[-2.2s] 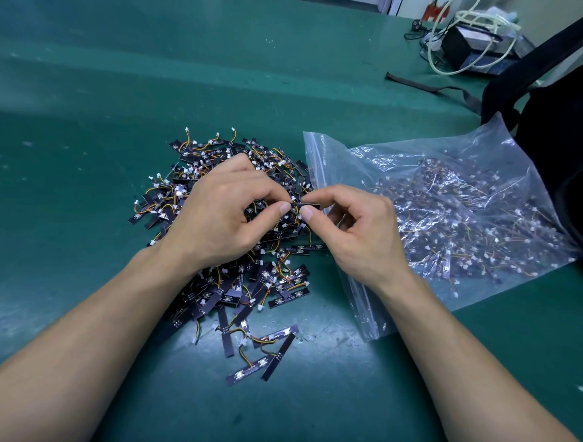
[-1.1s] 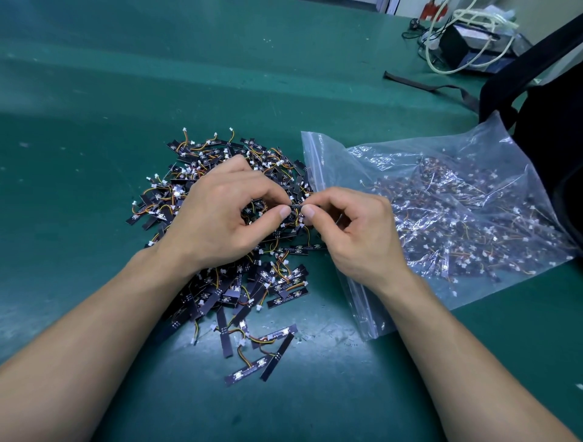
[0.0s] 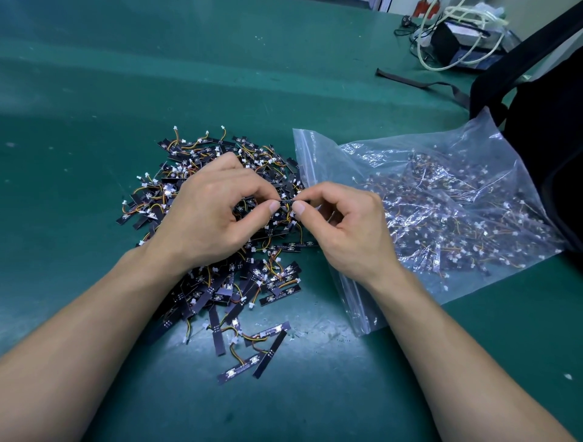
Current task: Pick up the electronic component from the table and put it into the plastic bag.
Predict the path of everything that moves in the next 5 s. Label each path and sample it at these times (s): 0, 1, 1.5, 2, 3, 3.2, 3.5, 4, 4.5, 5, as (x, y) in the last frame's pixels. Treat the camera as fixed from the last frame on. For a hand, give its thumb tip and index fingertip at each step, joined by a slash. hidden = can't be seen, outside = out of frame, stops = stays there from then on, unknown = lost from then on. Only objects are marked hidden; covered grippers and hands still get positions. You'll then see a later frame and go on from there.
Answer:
black circuit strip with wires: hidden hidden hidden hidden hidden hidden hidden (238, 176) (286, 204) (285, 201)
left hand: (274, 199)/(272, 203) (275, 201)/(273, 201) (275, 199)/(273, 201) (269, 198)/(264, 201) (340, 195)/(321, 210) (278, 183)/(270, 182) (248, 196)/(238, 190) (232, 170)/(228, 173) (277, 202)/(272, 199) (272, 198)/(267, 199)
right hand: (297, 203)/(295, 206) (298, 202)/(296, 206) (295, 203)/(295, 204) (313, 210)/(320, 178) (349, 182)/(352, 157) (331, 193)/(328, 171) (310, 210)/(310, 201) (309, 201)/(311, 196) (297, 206)/(295, 207) (297, 203)/(295, 201)

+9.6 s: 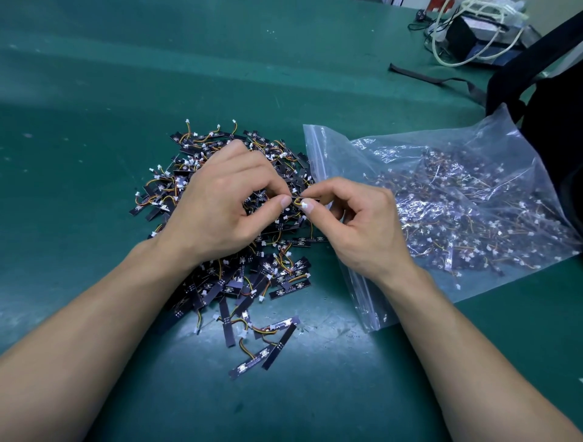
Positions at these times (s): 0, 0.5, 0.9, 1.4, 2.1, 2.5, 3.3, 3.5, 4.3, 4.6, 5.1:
clear plastic zip bag: (445, 213) (445, 213) (445, 213) (443, 212) (455, 211) (468, 210) (454, 214) (450, 213) stops
black circuit strip with wires: (297, 198) (298, 196) (299, 197) (295, 198) (285, 183) (354, 196) hidden hidden hidden hidden hidden
black circuit strip with wires: hidden hidden hidden hidden hidden hidden hidden hidden (280, 172) (301, 188) (302, 198)
left hand: (285, 191)/(279, 196) (286, 193)/(280, 196) (288, 194)/(282, 194) (285, 192)/(277, 196) (279, 181)/(273, 186) (351, 181)/(343, 185) (305, 183)/(295, 181) (289, 194)/(287, 179) (266, 167)/(262, 169) (286, 177)/(281, 176) (295, 198)/(288, 191)
right hand: (305, 199)/(304, 199) (308, 198)/(307, 205) (309, 198)/(306, 203) (323, 197)/(322, 180) (358, 184)/(349, 175) (385, 169)/(379, 149) (338, 197)/(332, 191) (326, 204)/(327, 203) (325, 198)/(326, 202) (316, 183)/(315, 210) (309, 198)/(313, 206)

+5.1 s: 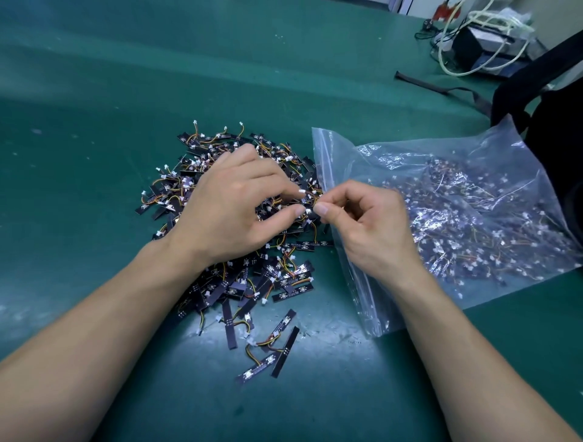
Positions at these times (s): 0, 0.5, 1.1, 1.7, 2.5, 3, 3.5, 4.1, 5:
right hand: (315, 203)/(319, 210) (318, 200)/(315, 207) (316, 202)/(313, 201) (315, 202)/(312, 196) (314, 204)/(311, 203) (316, 205)/(312, 203) (314, 204)/(311, 199) stops

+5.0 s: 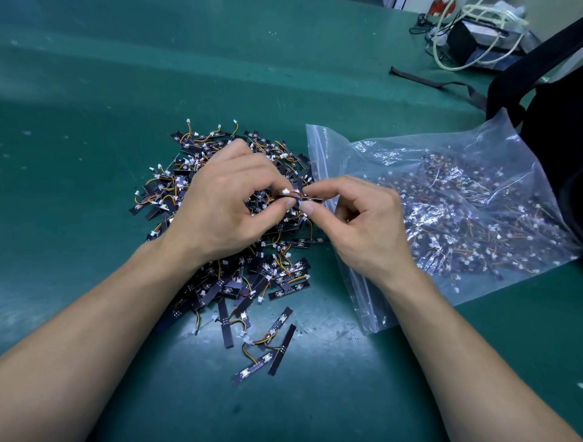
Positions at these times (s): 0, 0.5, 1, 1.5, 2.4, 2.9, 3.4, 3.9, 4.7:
clear plastic zip bag: (446, 216) (446, 216) (446, 216) (446, 216) (457, 217) (472, 217) (457, 217) (441, 216) (441, 216)
black circuit strip with wires: (302, 198) (300, 198) (299, 198) (299, 195) (281, 182) hidden hidden hidden hidden
black circuit strip with wires: hidden hidden hidden hidden hidden hidden hidden (290, 228) (292, 215)
left hand: (291, 194)/(285, 194) (288, 194)/(282, 194) (290, 195)/(286, 193) (289, 195)/(283, 193) (280, 179)/(271, 182) (346, 186)/(344, 199) (306, 185)/(284, 191) (270, 187)/(260, 193) (265, 194)/(274, 197)
right hand: (306, 201)/(306, 192) (305, 202)/(306, 200) (306, 200)/(308, 201) (311, 198)/(308, 201) (358, 185)/(347, 173) (370, 174)/(365, 157) (343, 185)/(339, 180) (295, 231)/(294, 218) (304, 216)/(305, 220)

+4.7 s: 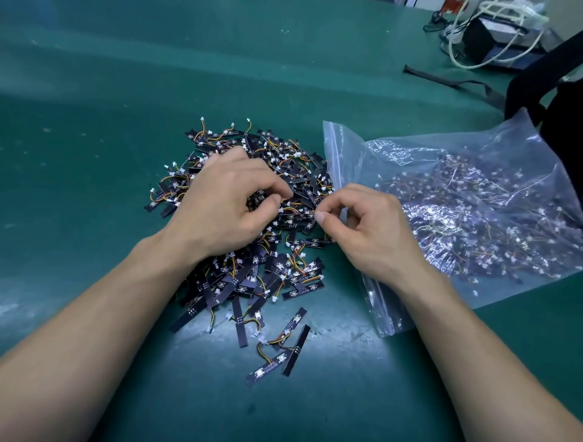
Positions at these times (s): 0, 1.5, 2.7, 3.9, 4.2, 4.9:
left hand: (281, 193)/(288, 196) (294, 188)/(296, 178) (296, 206)/(292, 203) stops
right hand: (319, 215)/(319, 220) (322, 209)/(323, 215) (314, 213)/(315, 212) (317, 206)/(317, 210) (315, 209)/(316, 209) (314, 209)/(314, 206)

